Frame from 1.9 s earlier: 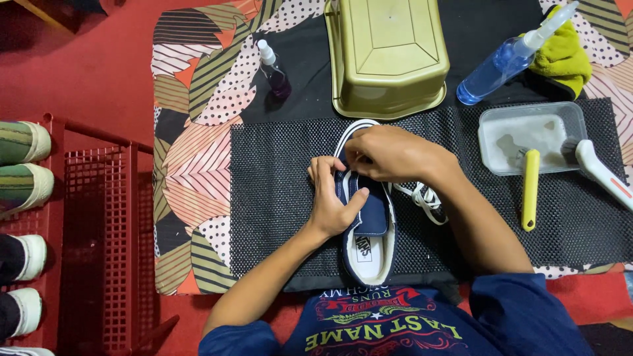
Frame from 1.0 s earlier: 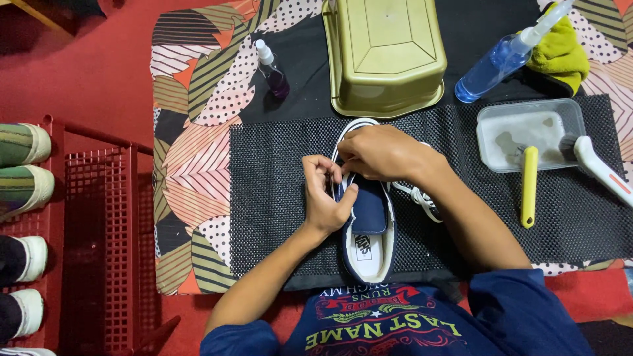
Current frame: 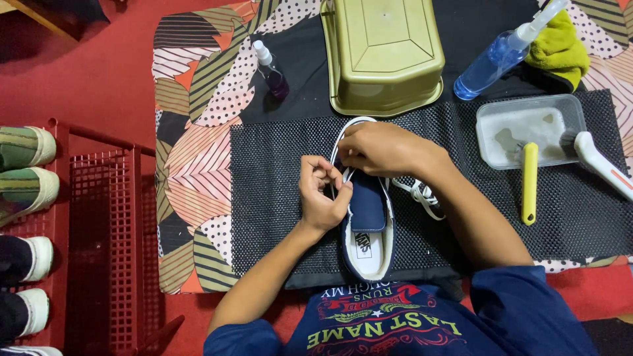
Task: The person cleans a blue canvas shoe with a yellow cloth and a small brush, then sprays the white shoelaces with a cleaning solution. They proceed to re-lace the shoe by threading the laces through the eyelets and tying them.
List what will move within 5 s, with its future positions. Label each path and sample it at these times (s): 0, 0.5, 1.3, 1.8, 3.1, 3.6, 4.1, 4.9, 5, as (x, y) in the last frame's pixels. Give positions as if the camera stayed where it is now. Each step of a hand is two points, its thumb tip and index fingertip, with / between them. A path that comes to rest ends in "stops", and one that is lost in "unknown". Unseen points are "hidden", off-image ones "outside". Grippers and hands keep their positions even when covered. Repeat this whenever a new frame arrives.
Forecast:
white shoelace: (408, 186) (406, 186) (414, 194) (421, 176) (427, 178) stops
left hand: (347, 179)/(329, 167) (346, 180)/(328, 169) (346, 182)/(332, 167) (354, 183)/(344, 169) (350, 177)/(347, 169) stops
right hand: (345, 164)/(349, 162) (345, 167)/(350, 167) (364, 166)/(365, 148) (367, 187)/(372, 169) (360, 172)/(371, 172) (359, 170)/(372, 168) (361, 169)/(370, 171) (359, 179)/(375, 175) (359, 178)/(372, 173)

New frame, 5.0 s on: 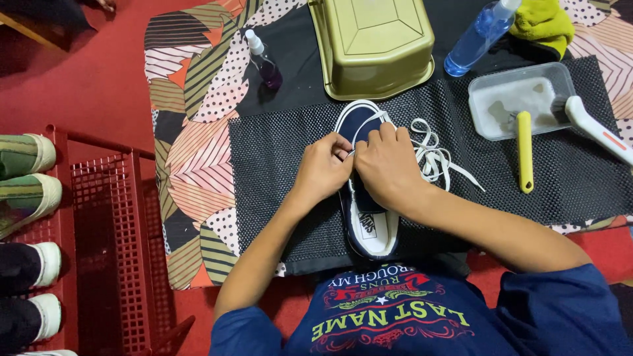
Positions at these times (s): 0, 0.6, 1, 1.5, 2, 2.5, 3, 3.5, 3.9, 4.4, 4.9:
navy blue canvas shoe: (366, 180) (369, 183) (367, 182) (366, 168) (364, 161) (375, 160) (375, 160) (375, 160) (375, 163) (365, 162) (366, 161)
white shoelace: (426, 155) (420, 147) (417, 160) (421, 163) (423, 164) (431, 164) (418, 156) (413, 156) (447, 121) (406, 121) (379, 116)
left hand: (351, 157)/(350, 151) (359, 161)/(356, 153) (353, 159)/(349, 152) (349, 145)/(346, 139) (346, 138)/(343, 133) (382, 139)/(388, 126) (303, 173)/(321, 169) (327, 159)/(337, 159) (390, 127)/(392, 106) (379, 121)/(370, 118) (357, 106)/(352, 98)
right hand: (359, 159)/(371, 153) (380, 199)/(388, 186) (397, 235)/(411, 230) (468, 332)/(484, 343) outside (455, 249)/(465, 248) (461, 175)/(479, 166) (484, 143)/(493, 145) outside/(587, 28) (456, 73)/(460, 82) (383, 114)/(380, 105)

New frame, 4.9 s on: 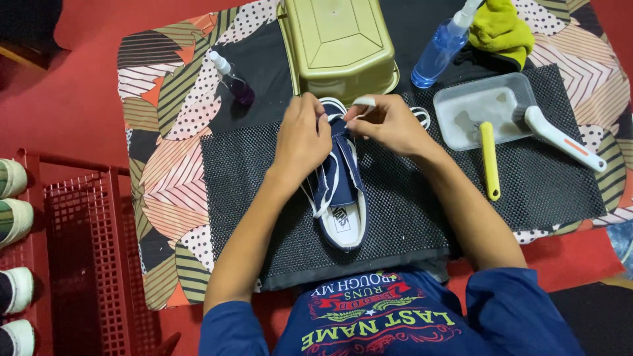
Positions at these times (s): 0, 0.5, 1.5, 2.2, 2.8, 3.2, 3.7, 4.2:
left hand: (324, 119)/(318, 112) (339, 157)/(327, 146) (336, 146)/(333, 145) (336, 147)/(333, 145) (337, 147)/(333, 148) (337, 152)/(330, 152) (331, 157)/(328, 146) (336, 152)/(331, 151)
right hand: (349, 127)/(346, 118) (347, 131)/(343, 126) (350, 133)/(344, 133) (344, 136)/(342, 135) (343, 132)/(345, 126) (337, 131)/(352, 124) (337, 134)/(352, 125) (340, 134)/(363, 119)

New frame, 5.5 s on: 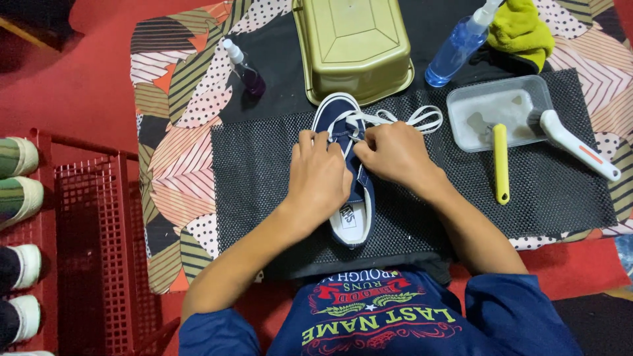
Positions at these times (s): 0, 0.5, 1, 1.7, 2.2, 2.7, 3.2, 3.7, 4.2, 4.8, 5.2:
white shoelace: (368, 122) (368, 121) (368, 122) (368, 124) (348, 154) (351, 156) (352, 151) (353, 149) (365, 145) stops
left hand: (341, 168)/(332, 158) (353, 177)/(336, 158) (345, 163)/(340, 150) (348, 183)/(346, 173) (293, 225)/(288, 229) (314, 169)/(320, 169) (301, 168)/(306, 160) (331, 185)/(335, 209) (355, 193)/(357, 202) (357, 194)/(358, 202) (363, 194)/(361, 205)
right hand: (359, 146)/(374, 155) (359, 145)/(374, 155) (360, 147)/(374, 156) (361, 147)/(375, 155) (355, 135)/(374, 138) (365, 177)/(358, 187) (373, 149)/(360, 151) (348, 178)/(349, 171) (354, 189)/(351, 180) (358, 185)/(358, 180) (362, 186)/(359, 180)

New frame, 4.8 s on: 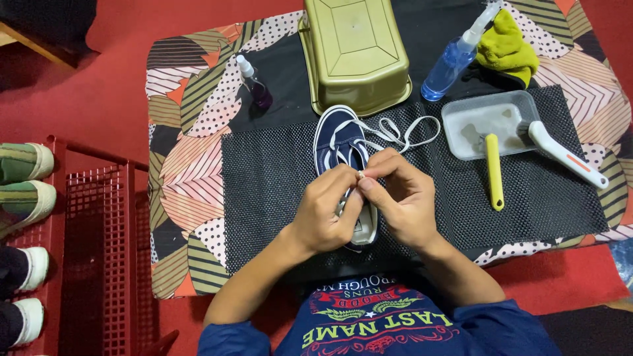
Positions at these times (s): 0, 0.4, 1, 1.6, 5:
navy blue canvas shoe: (348, 177) (348, 177) (348, 177) (347, 178) (231, 177)
white shoelace: (368, 142) (368, 142) (365, 142) (363, 155) hidden
left hand: (362, 186)/(362, 194) (367, 186)/(365, 197) (368, 184)/(372, 192) (334, 117)/(317, 122) (163, 130)/(171, 153)
right hand: (362, 179)/(361, 174) (365, 180)/(363, 174) (375, 179)/(364, 178) (392, 174)/(379, 178) unknown

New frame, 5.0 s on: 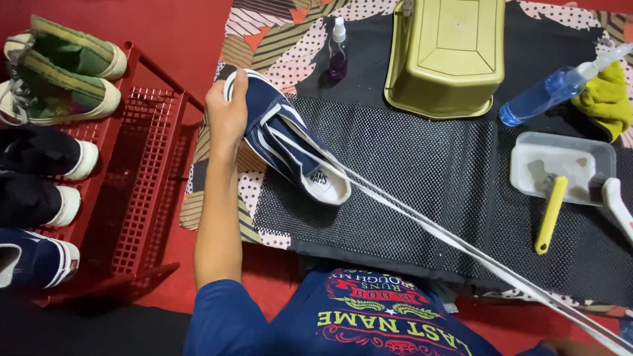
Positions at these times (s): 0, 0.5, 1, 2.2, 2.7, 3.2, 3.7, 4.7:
navy blue canvas shoe: (287, 137) (289, 137) (361, 158) (394, 169) stops
white shoelace: hidden hidden (418, 217) (418, 194) (414, 188) (414, 186) (410, 187) (417, 194)
left hand: (242, 71)/(240, 97) (237, 75)/(238, 100) (354, 72)/(339, 91) (408, 107)/(397, 104) (407, 142)/(408, 131) (405, 140)/(408, 133) (406, 132)/(403, 131) (415, 175)/(396, 184)

